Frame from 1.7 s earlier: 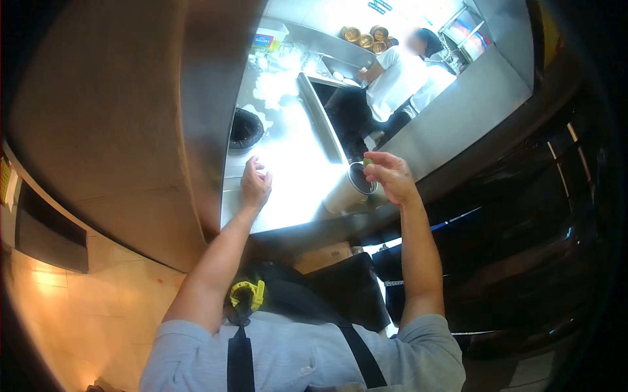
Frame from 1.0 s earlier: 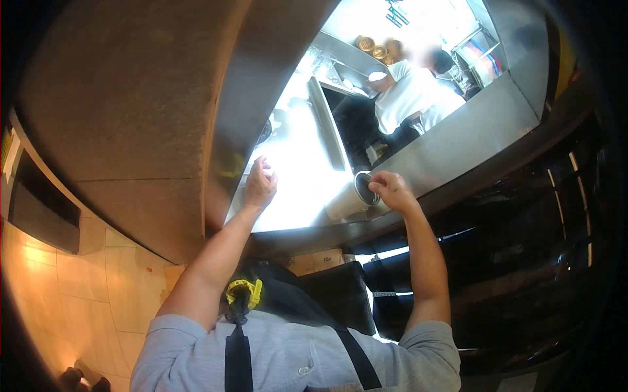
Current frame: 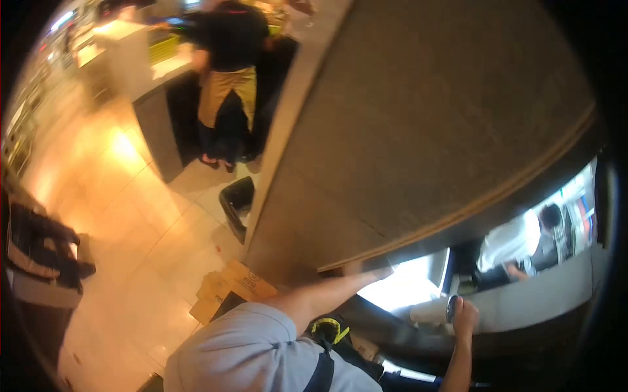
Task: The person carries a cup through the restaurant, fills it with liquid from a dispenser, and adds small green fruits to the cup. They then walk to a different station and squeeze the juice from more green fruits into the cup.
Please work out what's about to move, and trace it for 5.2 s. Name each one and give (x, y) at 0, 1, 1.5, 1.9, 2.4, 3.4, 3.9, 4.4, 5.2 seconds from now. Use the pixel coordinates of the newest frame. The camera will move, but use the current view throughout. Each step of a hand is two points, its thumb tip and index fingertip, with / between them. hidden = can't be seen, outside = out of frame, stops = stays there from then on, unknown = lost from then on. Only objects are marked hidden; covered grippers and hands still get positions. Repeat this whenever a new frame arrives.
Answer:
small green citrus fruit: hidden hidden hidden hidden hidden (460, 276) (466, 290) (470, 303) hidden
left hand: (398, 259)/(398, 246) (403, 260)/(400, 254) (402, 262)/(397, 259) (399, 262)/(406, 250) (407, 270)/(406, 246) (394, 258)/(399, 249) stops
right hand: (459, 298)/(459, 307) (490, 288)/(483, 303) (529, 256)/(527, 255) (415, 251)/(414, 250) (404, 268)/(405, 262) (468, 279)/(466, 271) (471, 306)/(474, 301) (473, 302)/(474, 296) (460, 306)/(462, 298)

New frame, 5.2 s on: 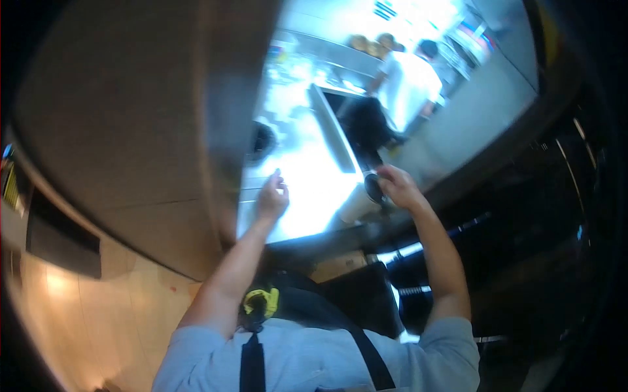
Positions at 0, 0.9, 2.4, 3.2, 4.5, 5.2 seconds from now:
right hand: (380, 181)/(377, 172) (374, 178)/(382, 180) (385, 184)/(381, 176) (376, 178)/(385, 182) (383, 172)/(389, 180) (329, 128)/(337, 124)

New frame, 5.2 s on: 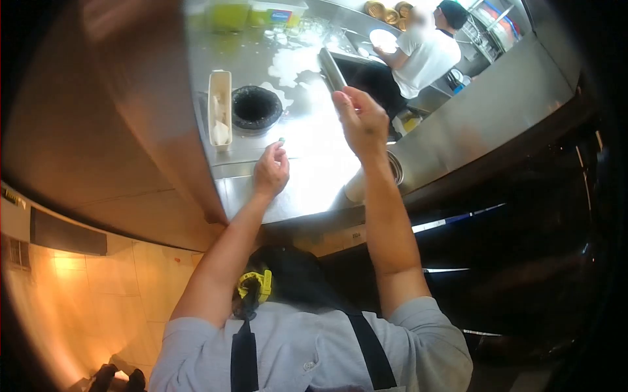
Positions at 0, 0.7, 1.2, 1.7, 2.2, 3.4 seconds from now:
metal tumbler cup: (359, 186) (359, 186) (340, 186) (381, 249) (461, 352) (518, 342)
cream round cup lid: hidden (367, 194) (337, 207) (359, 324) hidden (497, 386)
black strip curtain: (520, 245) (520, 245) (520, 245) (520, 245) (520, 245) outside
left hand: (285, 156)/(279, 143) (293, 192)/(270, 143) (328, 216)/(303, 152) (339, 239)/(321, 175) (423, 343)/(433, 297) (498, 348)/(513, 332)
right hand: (336, 94)/(346, 91) (366, 209)/(381, 190) (346, 218)/(349, 198) (358, 326)/(371, 319) (397, 387)/(400, 387) (495, 388)/(500, 391)

